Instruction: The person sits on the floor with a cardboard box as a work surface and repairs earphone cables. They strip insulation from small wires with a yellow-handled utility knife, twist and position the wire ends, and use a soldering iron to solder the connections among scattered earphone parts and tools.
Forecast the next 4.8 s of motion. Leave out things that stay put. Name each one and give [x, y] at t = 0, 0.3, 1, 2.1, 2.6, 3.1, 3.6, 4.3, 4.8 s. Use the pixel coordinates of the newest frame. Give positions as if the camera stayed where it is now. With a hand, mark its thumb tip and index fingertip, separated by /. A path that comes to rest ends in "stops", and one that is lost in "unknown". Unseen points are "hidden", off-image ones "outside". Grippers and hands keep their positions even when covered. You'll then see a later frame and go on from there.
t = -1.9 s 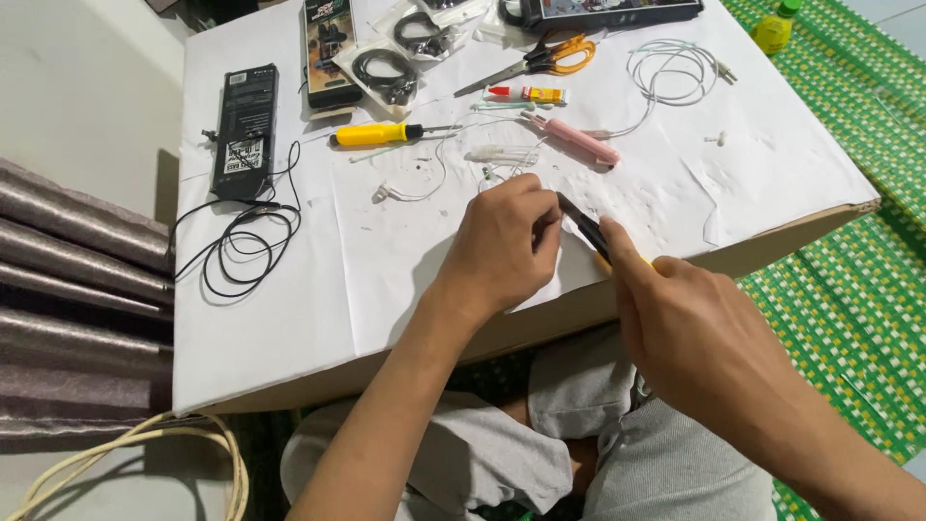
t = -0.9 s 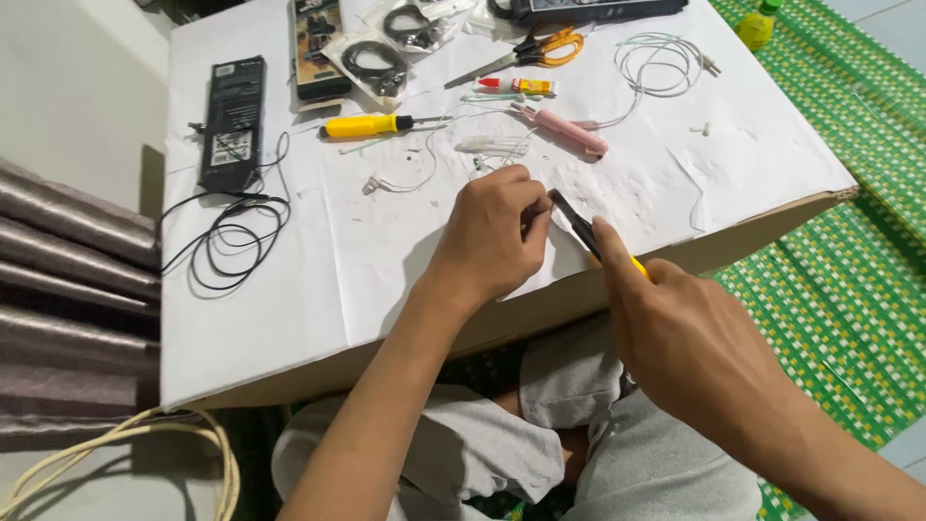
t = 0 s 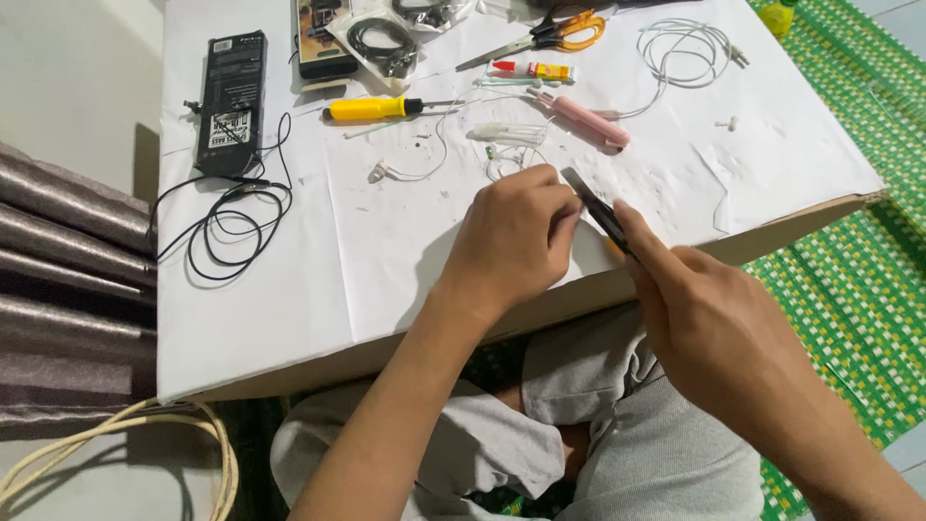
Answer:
yellow and black utility knife: [616, 232] [621, 241] [603, 237] [598, 259] [600, 258] [602, 250] [608, 261] [605, 264] [609, 280]
white wired earphones: [576, 203] [586, 210] [551, 186] [543, 197] [543, 200] [541, 207] [564, 210] [552, 203] [549, 200]
left hand: [566, 216]/[566, 223] [575, 220]/[572, 226] [565, 199]/[545, 202] [560, 246]/[551, 204] [595, 337]/[575, 224] [574, 315]/[551, 286] [559, 241]/[563, 203] [555, 230]/[558, 231] [543, 235]/[550, 236]
right hand: [641, 278]/[624, 206] [635, 297]/[630, 216] [607, 267]/[640, 196] [592, 310]/[591, 214] [600, 307]/[595, 210] [600, 316]/[598, 218] [608, 313]/[598, 213] [605, 318]/[593, 219] [612, 334]/[599, 235]

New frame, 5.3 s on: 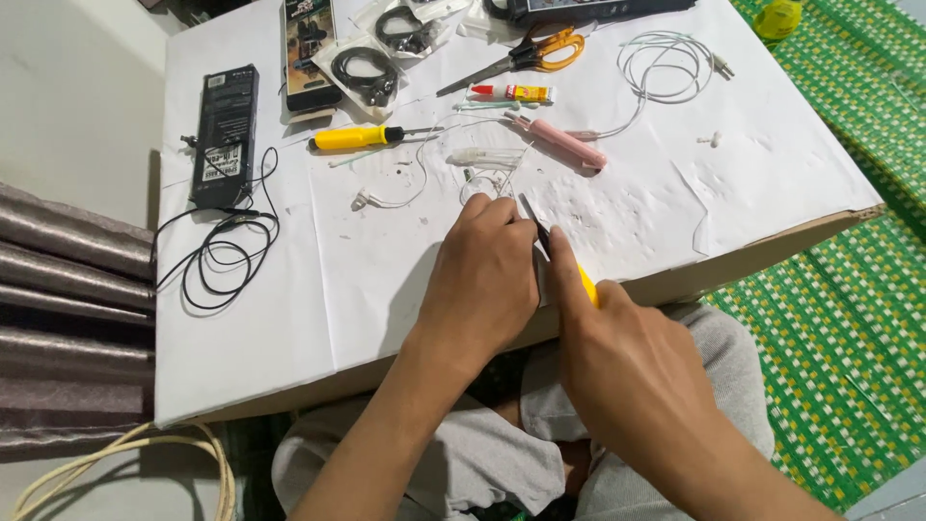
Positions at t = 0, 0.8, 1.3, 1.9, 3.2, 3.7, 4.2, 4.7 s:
yellow and black utility knife: [576, 276] [664, 302] [661, 299] [698, 71] [438, 47] outside outside [505, 61]
white wired earphones: [527, 224] [536, 241] [532, 233] [455, 99] [442, 103] [440, 149] [419, 112] [375, 86]
left hand: [518, 248]/[525, 259] [537, 252]/[526, 243] [530, 250]/[529, 226] [445, 94]/[459, 113] [438, 90]/[432, 99] [444, 167]/[434, 135] [432, 132]/[417, 105] [396, 103]/[366, 91]
right hand: [574, 319]/[563, 227] [668, 328]/[671, 324] [673, 328]/[670, 354] [702, 109]/[693, 103] [441, 94]/[458, 110] [504, 1]/[507, 13] [483, 31]/[498, 53] [495, 81]/[510, 71]

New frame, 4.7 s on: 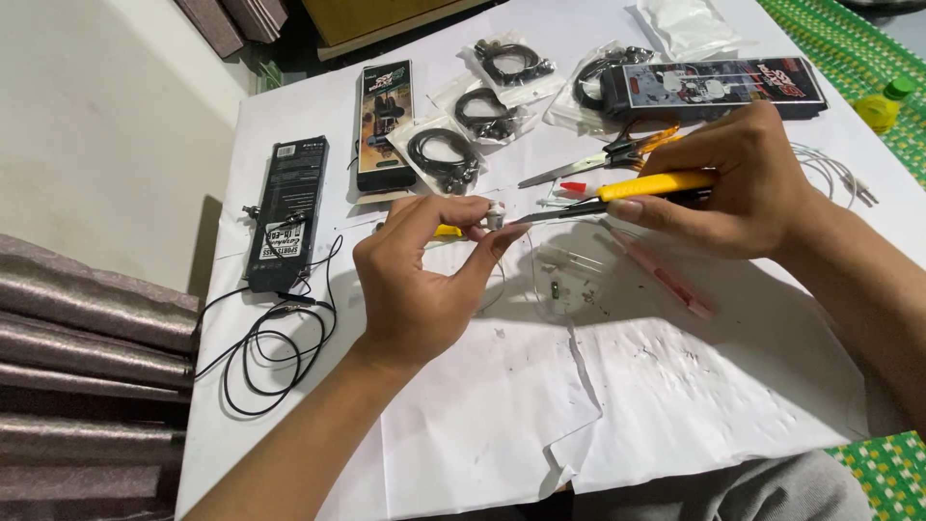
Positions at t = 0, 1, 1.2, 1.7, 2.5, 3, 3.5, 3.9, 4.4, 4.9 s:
yellow and black utility knife: [637, 192] [617, 203] [614, 202] [616, 208] [607, 218] [602, 217] [617, 208] [772, 83] [842, 426] [825, 467]
white wired earphones: [495, 216] [498, 222] [496, 221] [510, 234] [513, 240] [505, 235] [507, 240] [561, 250] [711, 389] [706, 379]
left hand: [514, 234]/[486, 223] [502, 241]/[486, 225] [506, 240]/[492, 213] [513, 252]/[516, 216] [518, 251]/[523, 219] [510, 241]/[521, 215] [508, 250]/[523, 220] [558, 273]/[551, 222] [696, 388]/[717, 378] [700, 378]/[693, 375]
right hand: [624, 214]/[639, 202] [605, 216]/[629, 189] [600, 217]/[627, 189] [602, 225]/[627, 198] [594, 224]/[629, 190] [585, 221]/[627, 194] [601, 223]/[636, 188] [753, 90]/[776, 116] [842, 461]/[830, 449] [823, 500]/[844, 459]

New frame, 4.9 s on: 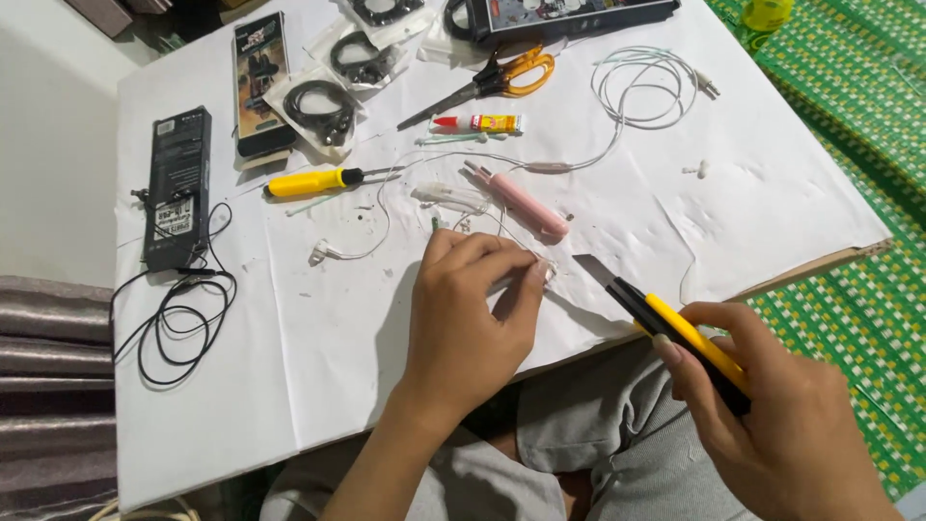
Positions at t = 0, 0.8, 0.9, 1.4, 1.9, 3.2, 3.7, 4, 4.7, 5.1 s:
yellow and black utility knife: [674, 331] [638, 343] [638, 343] [621, 338] [609, 345] [595, 340] [590, 338] [588, 334] [589, 331] [595, 323]
left hand: [539, 271]/[538, 270] [533, 267]/[532, 272] [533, 267]/[531, 274] [532, 270]/[531, 274] [532, 270]/[532, 271] [533, 270]/[526, 280] [534, 248]/[527, 270] [536, 252]/[523, 270] stops
right hand: [671, 359]/[689, 322] [652, 375]/[647, 303] [649, 374]/[647, 301] [632, 374]/[630, 297] [631, 389]/[617, 315] [607, 409]/[615, 310] [595, 405]/[614, 309] [594, 401]/[612, 308] [602, 405]/[615, 305] [612, 392]/[611, 299]

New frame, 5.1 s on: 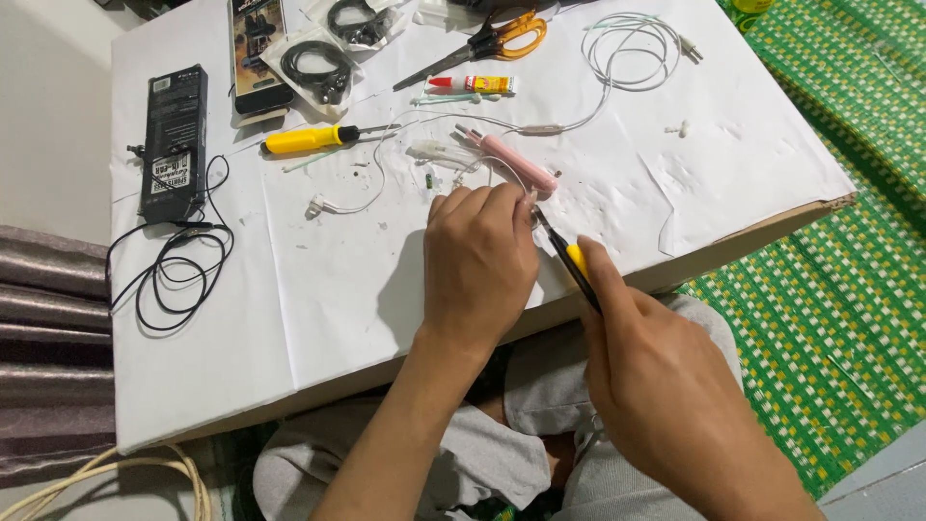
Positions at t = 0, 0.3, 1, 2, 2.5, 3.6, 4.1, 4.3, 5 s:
yellow and black utility knife: [576, 263] [575, 259] [573, 265] [575, 266] [566, 244] [567, 247] [572, 249] [571, 248] [572, 260]
left hand: [523, 204]/[520, 216] [514, 201]/[511, 220] [535, 266]/[522, 220] [524, 262]/[523, 216] [514, 255]/[521, 253] [535, 256]/[527, 261] [544, 280]/[537, 236] [541, 271]/[536, 243] [534, 267]/[534, 245]
right hand: [590, 325]/[591, 242] [593, 320]/[583, 241] [590, 327]/[581, 230] [590, 336]/[592, 235] [580, 301]/[578, 213] [588, 298]/[571, 223] [597, 297]/[573, 222] [600, 312]/[582, 225] [594, 320]/[581, 234]

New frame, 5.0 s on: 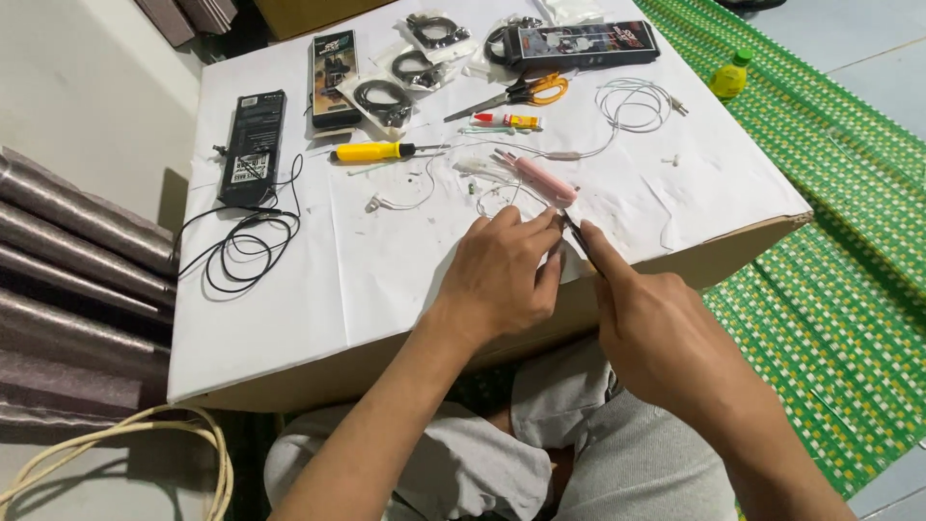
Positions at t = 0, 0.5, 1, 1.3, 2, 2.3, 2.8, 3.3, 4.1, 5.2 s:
yellow and black utility knife: [584, 245] [591, 245] [663, 242] [694, 240] [710, 241] [711, 236] [693, 251] [697, 252] [695, 234] [695, 242]
white wired earphones: [560, 219] [559, 214] [639, 211] [665, 203] [664, 204] [662, 204] [666, 207] [663, 204] [656, 203] [651, 196]
left hand: [551, 257]/[550, 241] [552, 260]/[555, 230] [640, 274]/[630, 221] [662, 283]/[659, 214] [640, 284]/[657, 221] [633, 280]/[656, 211] [660, 249]/[660, 218] [659, 252]/[659, 200] [650, 238]/[651, 198] [643, 245]/[654, 195]
right hand: [602, 291]/[591, 228] [608, 277]/[593, 227] [680, 295]/[678, 222] [708, 287]/[702, 222] [725, 267]/[705, 222] [734, 262]/[707, 220] [687, 311]/[704, 233] [685, 301]/[712, 231] [706, 284]/[702, 220] [708, 293]/[706, 231]

